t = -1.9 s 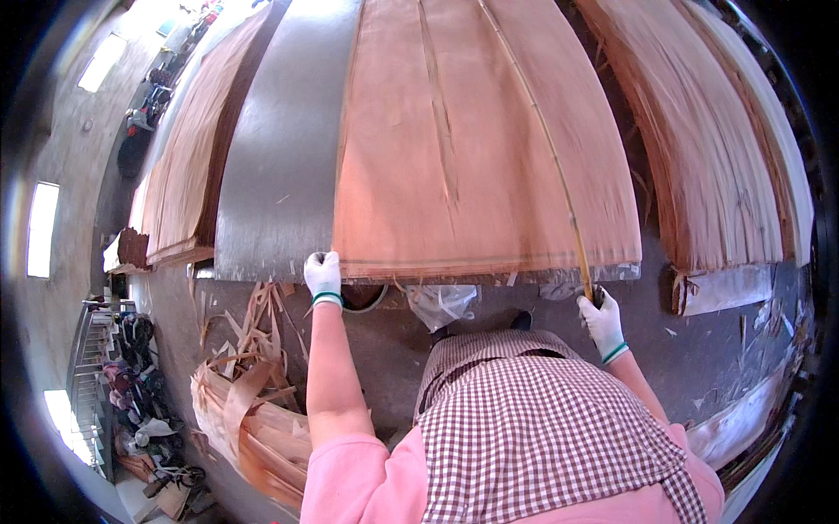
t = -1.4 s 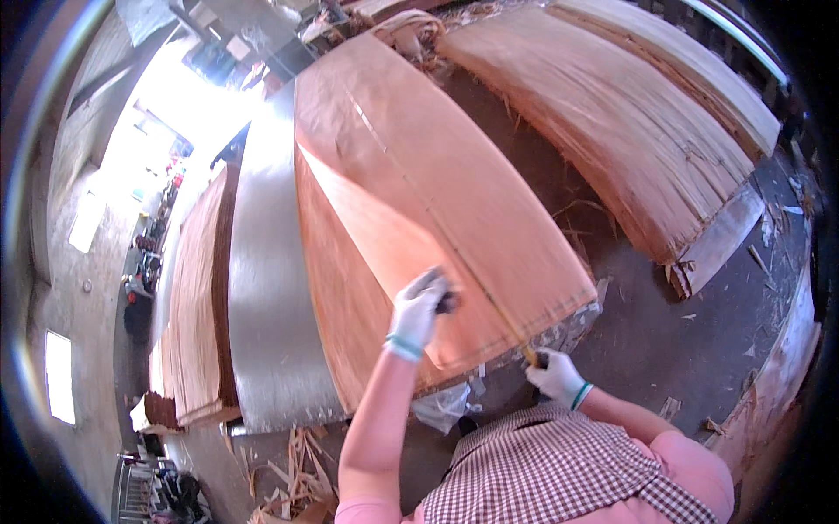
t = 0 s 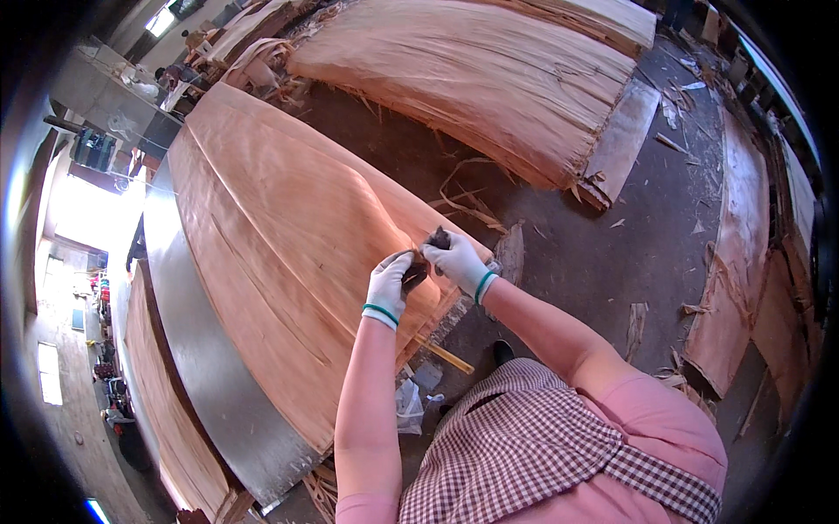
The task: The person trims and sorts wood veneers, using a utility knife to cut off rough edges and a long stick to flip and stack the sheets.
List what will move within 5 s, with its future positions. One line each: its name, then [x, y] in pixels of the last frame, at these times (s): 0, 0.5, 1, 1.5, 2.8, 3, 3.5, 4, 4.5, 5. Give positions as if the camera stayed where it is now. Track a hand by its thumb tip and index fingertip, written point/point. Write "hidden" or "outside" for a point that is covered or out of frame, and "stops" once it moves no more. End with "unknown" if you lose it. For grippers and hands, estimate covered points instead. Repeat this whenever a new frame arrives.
long bamboo stick: [443, 354] [443, 354] [443, 354] [434, 344] [283, 485] [286, 498] [281, 479] [287, 471] [287, 471] [229, 415]
black utility knife: [438, 238] [447, 241] [488, 336] [460, 345] [433, 398] [428, 406] [412, 385] [398, 365] [342, 435] [334, 449]
large veneer sheet with a split: [343, 216] [339, 220] [341, 247] [309, 250] [287, 254] [293, 264] [276, 282] [296, 279] [281, 297] [266, 318]
left hand: [404, 256]/[411, 252] [400, 262]/[406, 260] [282, 409]/[284, 409] [321, 429]/[311, 429] [252, 424]/[241, 408] [261, 450]/[249, 435] [256, 435]/[247, 422] [289, 422]/[267, 413] [243, 437]/[243, 434] [250, 472]/[251, 470]
right hand: [421, 247]/[425, 251] [431, 244]/[436, 247] [469, 336]/[476, 340] [450, 360]/[455, 349] [364, 415]/[359, 412] [431, 374]/[423, 380] [373, 330]/[377, 329] [366, 329]/[373, 333] [336, 445]/[343, 429] [301, 468]/[289, 449]

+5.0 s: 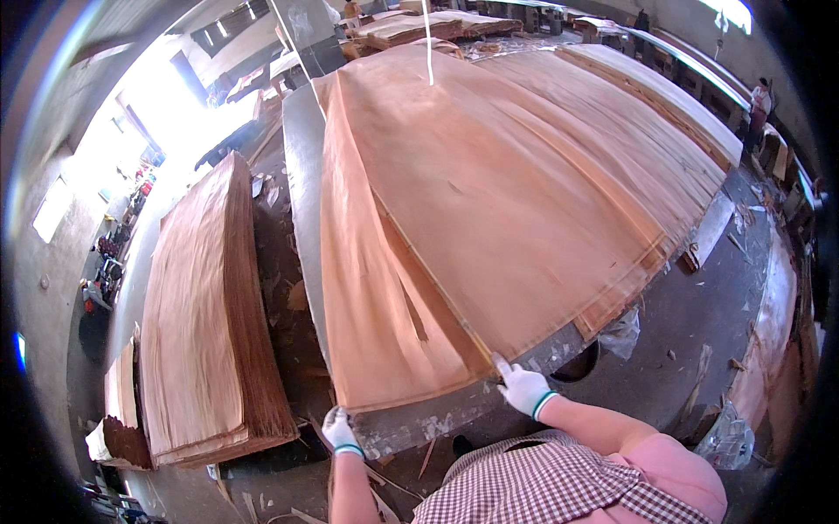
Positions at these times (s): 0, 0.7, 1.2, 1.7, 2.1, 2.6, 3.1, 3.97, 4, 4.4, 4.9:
long bamboo stick: [435, 284] [470, 254] [502, 176] stops
black utility knife: [589, 343] [558, 374] [552, 519] outside outside outside outside [435, 322] [442, 325] [426, 292] [392, 250]
large veneer sheet with a split: [465, 229] [446, 244] [348, 149] stops
wide veneer strip: hidden hidden outside outside outside outside outside [329, 252] [330, 245] [363, 234] [356, 236]
narrow tapered veneer strip: hidden hidden hidden hidden hidden hidden hidden [450, 224] [439, 204] [419, 265] [409, 240]
left hand: [345, 404]/[346, 403] [344, 422]/[337, 417] [480, 421]/[487, 424] outside outside unknown
right hand: [505, 386]/[503, 354] [555, 380]/[559, 372] [544, 516]/[544, 516] outside outside outside unknown

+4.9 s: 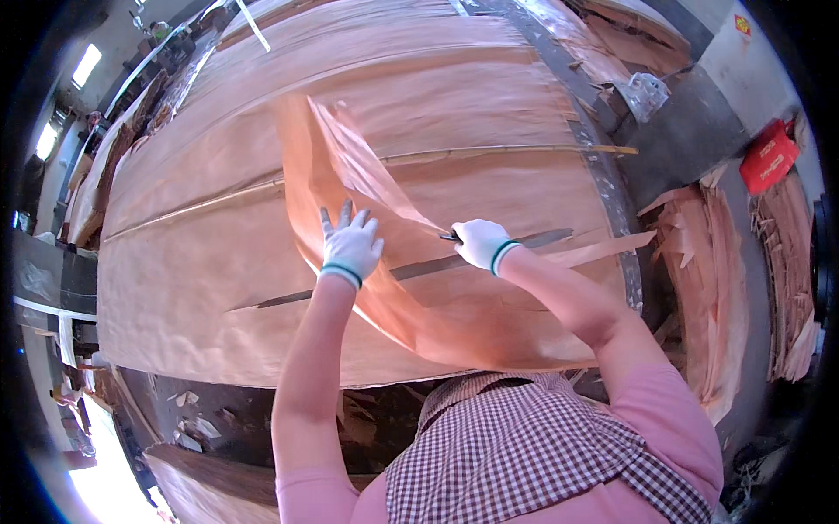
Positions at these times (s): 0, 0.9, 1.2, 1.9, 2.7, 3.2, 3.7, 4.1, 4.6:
black utility knife: [451, 236] [402, 2] [398, 82] [553, 367] [537, 405] [632, 347] [580, 263] [535, 292] [546, 270]
wide veneer strip: [380, 295] [379, 293] [384, 302] [392, 347] [383, 348] [446, 337] [391, 207] [420, 269] [434, 248]
narrow tapered veneer strip: [426, 223] outside [371, 87] [368, 75] stops
left hand: [375, 243]/[372, 221] [357, 260]/[340, 240] [353, 259]/[338, 239] [360, 246]/[386, 234] [320, 267]/[329, 263] [298, 277]/[308, 274] [244, 294]/[247, 280] [281, 319]/[280, 303] [339, 298]/[322, 277]
right hand: [460, 243]/[461, 241] [407, 12]/[410, 5] [402, 91]/[398, 89] [543, 376]/[553, 366] [546, 395]/[542, 397] [642, 322]/[639, 318] [585, 228]/[583, 235] [543, 264]/[538, 273] [536, 265]/[529, 273]

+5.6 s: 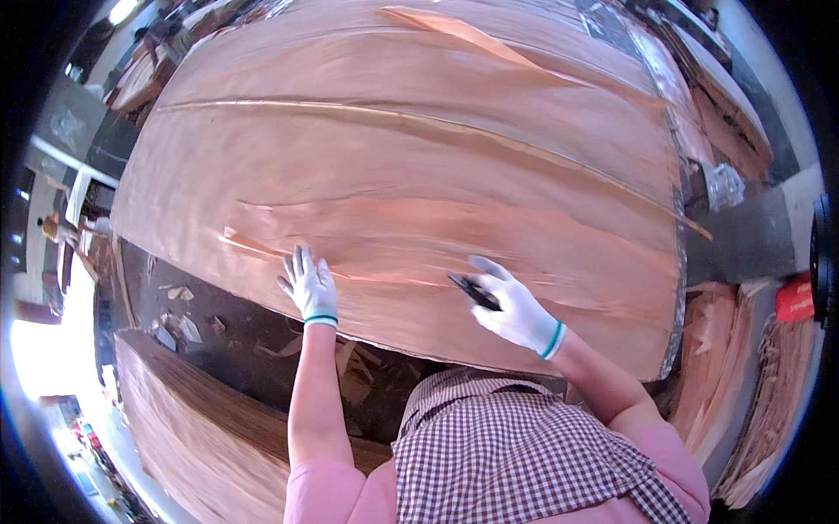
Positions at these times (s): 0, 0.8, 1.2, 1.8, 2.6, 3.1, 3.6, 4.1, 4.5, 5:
black utility knife: [477, 293] [402, 259] [544, 296] [685, 323] [394, 222] [422, 217] [549, 237] [699, 298] [616, 266] [620, 267]
left hand: [326, 263]/[308, 245] [325, 249]/[306, 233] [429, 256]/[415, 228] [497, 281]/[492, 251] [373, 250]/[357, 231] [371, 250]/[359, 232] [532, 250]/[523, 221] [524, 252]/[516, 223] [526, 235]/[522, 208] [513, 226]/[512, 208]
right hand: [478, 303]/[476, 288] [417, 268]/[426, 264] [556, 307]/[560, 306] [685, 325]/[688, 323] [407, 227]/[413, 221] [435, 222]/[441, 218] [566, 246]/[566, 246] [695, 294]/[697, 295] [617, 250]/[611, 259] [622, 250]/[616, 259]

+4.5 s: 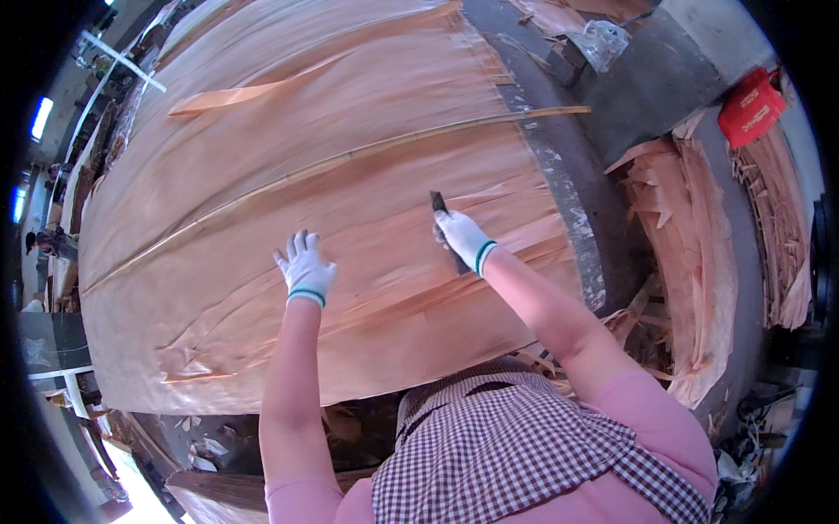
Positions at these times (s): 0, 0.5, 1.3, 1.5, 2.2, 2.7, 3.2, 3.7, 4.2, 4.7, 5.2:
black utility knife: [446, 229] [455, 225] [459, 221] [455, 220] [428, 210] [206, 164] [130, 64] [130, 250] [196, 385] [199, 383] [236, 388]
thin curled veneer offcut: hidden [350, 238] [317, 339] [307, 336] [354, 388] [269, 406] [269, 406] [269, 406] [269, 406] [269, 406] hidden
white perforated tape strip: [128, 63] [128, 63] [128, 63] [128, 63] [128, 63] [128, 63] [118, 71] [77, 190] [145, 365] [169, 390] [210, 372]
left hand: [330, 263]/[314, 241] [314, 264]/[306, 247] [266, 376]/[256, 355] [256, 365]/[252, 351] [232, 461]/[228, 458] [208, 319]/[213, 308] [170, 333]/[172, 324] [127, 270]/[134, 263] [98, 253]/[110, 244] [184, 354]/[183, 344] [214, 348]/[207, 330]
right hand: [436, 213]/[435, 226] [446, 205]/[445, 219] [449, 200]/[448, 215] [445, 199]/[443, 214] [415, 192]/[418, 204] [186, 164]/[194, 166] [119, 78]/[124, 81] [125, 256]/[120, 231] [182, 396]/[182, 362] [185, 384]/[182, 370] [221, 380]/[223, 381]

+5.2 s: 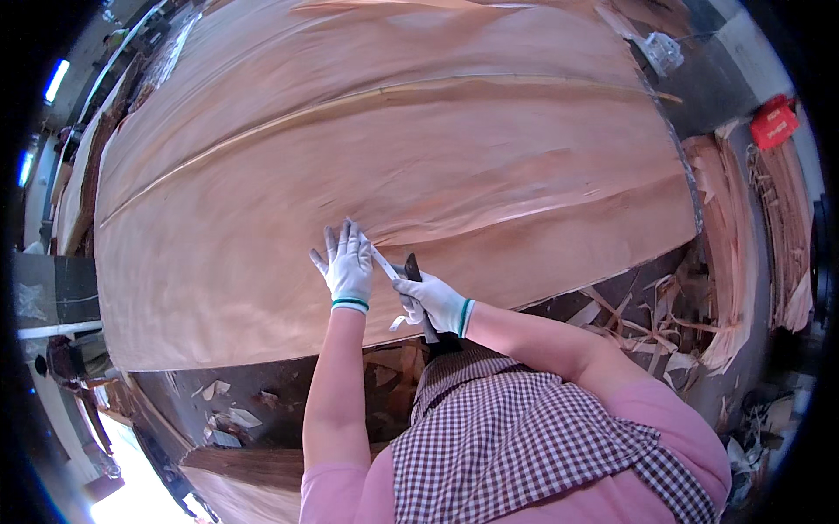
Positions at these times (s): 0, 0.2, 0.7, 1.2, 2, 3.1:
black utility knife: [418, 291] [423, 266] [476, 259] [518, 164] [620, 214] [679, 193]
white perforated tape strip: [387, 266] [401, 263] [465, 258] [527, 207] [624, 237] [685, 196]
left hand: [365, 246]/[352, 223] [368, 248]/[351, 223] [451, 268]/[449, 233] [504, 184]/[511, 157] [600, 222]/[601, 190] [668, 197]/[671, 176]
right hand: [393, 282]/[391, 285] [414, 273]/[418, 274] [468, 267]/[471, 269] [508, 171]/[506, 183] [611, 207]/[606, 216] [673, 185]/[669, 191]

